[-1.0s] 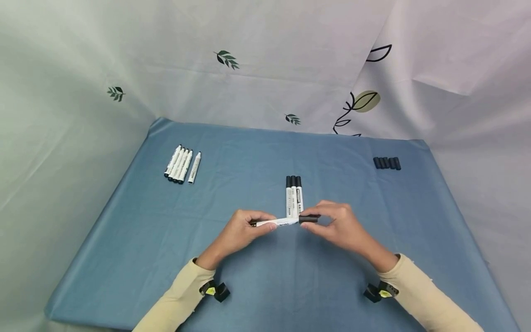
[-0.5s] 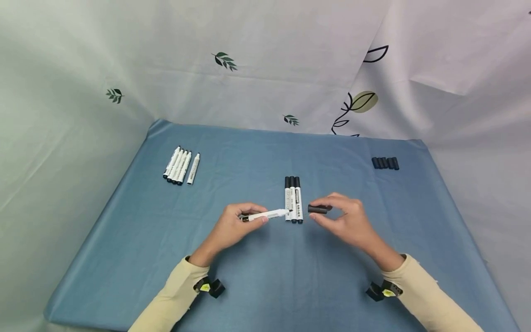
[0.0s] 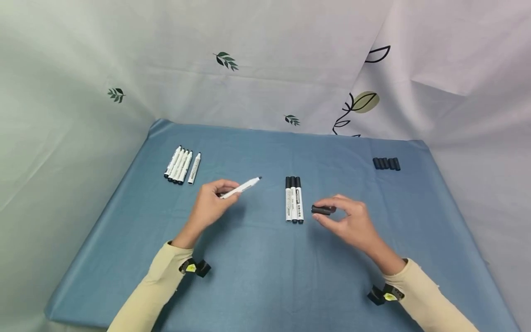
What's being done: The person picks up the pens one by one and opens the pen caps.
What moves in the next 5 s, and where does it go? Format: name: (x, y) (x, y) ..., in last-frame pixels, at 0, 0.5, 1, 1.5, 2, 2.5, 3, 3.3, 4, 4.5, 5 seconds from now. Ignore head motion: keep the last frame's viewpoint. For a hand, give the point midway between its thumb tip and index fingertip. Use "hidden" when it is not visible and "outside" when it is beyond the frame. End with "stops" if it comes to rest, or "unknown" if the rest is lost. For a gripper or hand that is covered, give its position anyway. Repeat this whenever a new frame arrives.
white marker pen: (241, 188) (214, 168) (203, 163) (201, 163) (199, 164) (198, 165) (197, 170) stops
black pen cap: (321, 210) (324, 212) (323, 215) (323, 215) (323, 215) (322, 215) (324, 211) (328, 203) (383, 158) (407, 156) (404, 160)
left hand: (234, 192) (209, 169) (197, 164) (194, 166) (192, 168) (190, 169) (192, 162) (206, 168) (223, 196) (224, 206) (225, 207)
right hand: (313, 214) (315, 215) (314, 219) (313, 219) (313, 220) (313, 219) (316, 215) (324, 206) (384, 159) (410, 155) (408, 160)

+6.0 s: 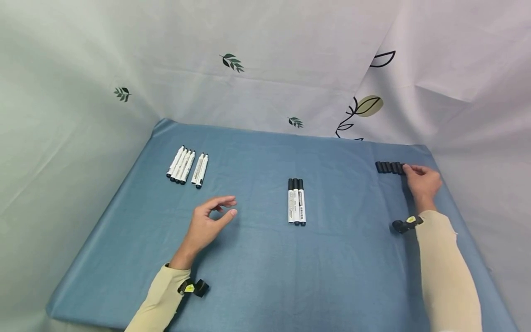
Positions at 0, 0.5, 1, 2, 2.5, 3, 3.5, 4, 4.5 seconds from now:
left hand: (230, 207) (234, 206) (246, 207) (285, 197) (288, 200) (288, 202) (285, 203) stops
right hand: (411, 165) (407, 165) (386, 174) (330, 217) stops

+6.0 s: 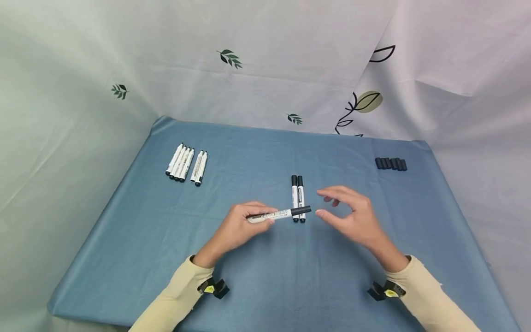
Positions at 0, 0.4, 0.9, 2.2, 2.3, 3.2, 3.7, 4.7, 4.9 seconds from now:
white marker pen: (270, 217) (271, 220) (271, 220) (277, 227) (276, 228) (275, 234) (276, 236) (276, 243) (276, 243)
black pen cap: (301, 210) (302, 218) (302, 218) (305, 221) (305, 222) (303, 234) (303, 235) (302, 241) (302, 242)
left hand: (272, 220) (273, 223) (273, 225) (279, 230) (280, 231) (279, 241) (279, 243) (278, 250) (278, 250)
right hand: (316, 205) (298, 217) (293, 221) (297, 227) (297, 229) (294, 240) (294, 242) (294, 248) (294, 249)

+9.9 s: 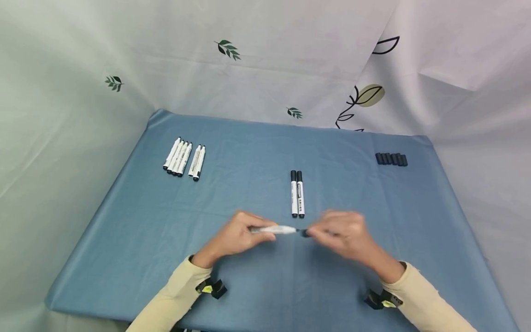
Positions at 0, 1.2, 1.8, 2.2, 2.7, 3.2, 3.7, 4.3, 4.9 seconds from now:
white marker pen: (275, 230) (224, 191) (208, 161) (207, 158) (207, 159) (205, 161) stops
black pen cap: hidden (350, 199) (351, 196) (349, 199) (347, 201) (345, 202) (345, 203) (344, 202) (359, 185)
left hand: (271, 237) (224, 191) (204, 160) (202, 156) (201, 159) (199, 161) (198, 162) (199, 154) (214, 169)

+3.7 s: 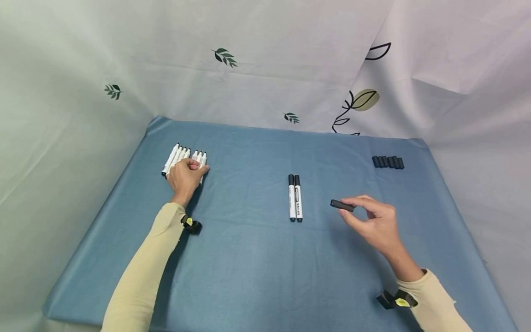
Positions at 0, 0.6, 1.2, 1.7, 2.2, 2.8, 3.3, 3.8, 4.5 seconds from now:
black pen cap: (342, 206) (340, 204) (355, 187) (394, 161) (410, 153) (410, 156) (407, 159) (404, 161) (406, 163)
left hand: (196, 167) (197, 159) (211, 174) (221, 195) (225, 203) (225, 206) (224, 207) (225, 208) (234, 208)
right hand: (341, 211) (339, 210) (355, 190) (394, 161) (414, 154) (413, 159) (412, 161) (412, 162) (405, 160)

